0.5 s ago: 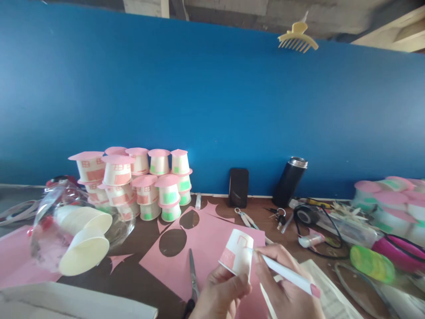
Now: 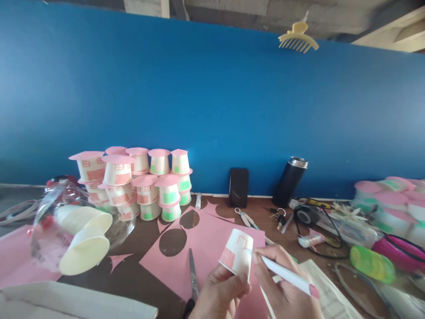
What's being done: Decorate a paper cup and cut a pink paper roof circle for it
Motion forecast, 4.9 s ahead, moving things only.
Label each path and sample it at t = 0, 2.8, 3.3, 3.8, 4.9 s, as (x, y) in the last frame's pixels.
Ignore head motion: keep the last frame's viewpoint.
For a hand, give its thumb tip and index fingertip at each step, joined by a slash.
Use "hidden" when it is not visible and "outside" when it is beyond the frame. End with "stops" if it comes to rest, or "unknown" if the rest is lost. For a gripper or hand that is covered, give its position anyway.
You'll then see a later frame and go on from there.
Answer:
white marker with pink end: (286, 274) hidden hidden (284, 286) (285, 286)
left hand: (250, 274)/(252, 266) (244, 275)/(242, 287) (245, 276)/(244, 290) unknown

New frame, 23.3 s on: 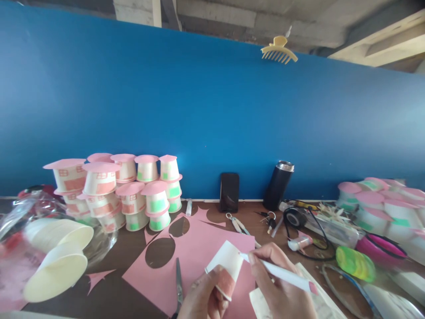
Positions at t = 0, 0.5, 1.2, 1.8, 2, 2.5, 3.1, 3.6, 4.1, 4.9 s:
left hand: (221, 263)/(218, 284) (224, 265)/(222, 283) (220, 265)/(224, 285) (224, 265)/(224, 279) (225, 266)/(225, 283) (221, 266)/(226, 284) (222, 266)/(226, 284) (222, 266)/(226, 286) (221, 266)/(226, 285) (222, 266)/(229, 278)
right hand: (251, 256)/(251, 267) (249, 259)/(250, 271) (250, 256)/(254, 272) (250, 256)/(256, 272) (250, 256)/(256, 273) (249, 256)/(255, 272) (249, 256)/(255, 272) (250, 257)/(255, 272) (248, 258)/(252, 272) (247, 260)/(254, 276)

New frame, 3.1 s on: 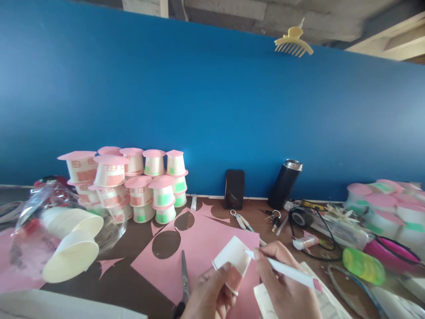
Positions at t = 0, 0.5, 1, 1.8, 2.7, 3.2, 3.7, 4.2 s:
white marker with pink end: (285, 269) (284, 269) (284, 270) (282, 271) (279, 274) (278, 275) (301, 278) (302, 276)
left hand: (228, 260)/(231, 278) (228, 260)/(231, 279) (228, 260)/(231, 279) (228, 260)/(234, 272) (227, 260)/(232, 276) (227, 261)/(231, 276) (223, 257)/(221, 270) (222, 257)/(222, 268)
right hand: (256, 252)/(261, 268) (256, 252)/(261, 268) (255, 254)/(259, 267) (254, 255)/(260, 271) (251, 258)/(255, 273) (250, 259)/(253, 275) (270, 254)/(272, 264) (269, 251)/(271, 264)

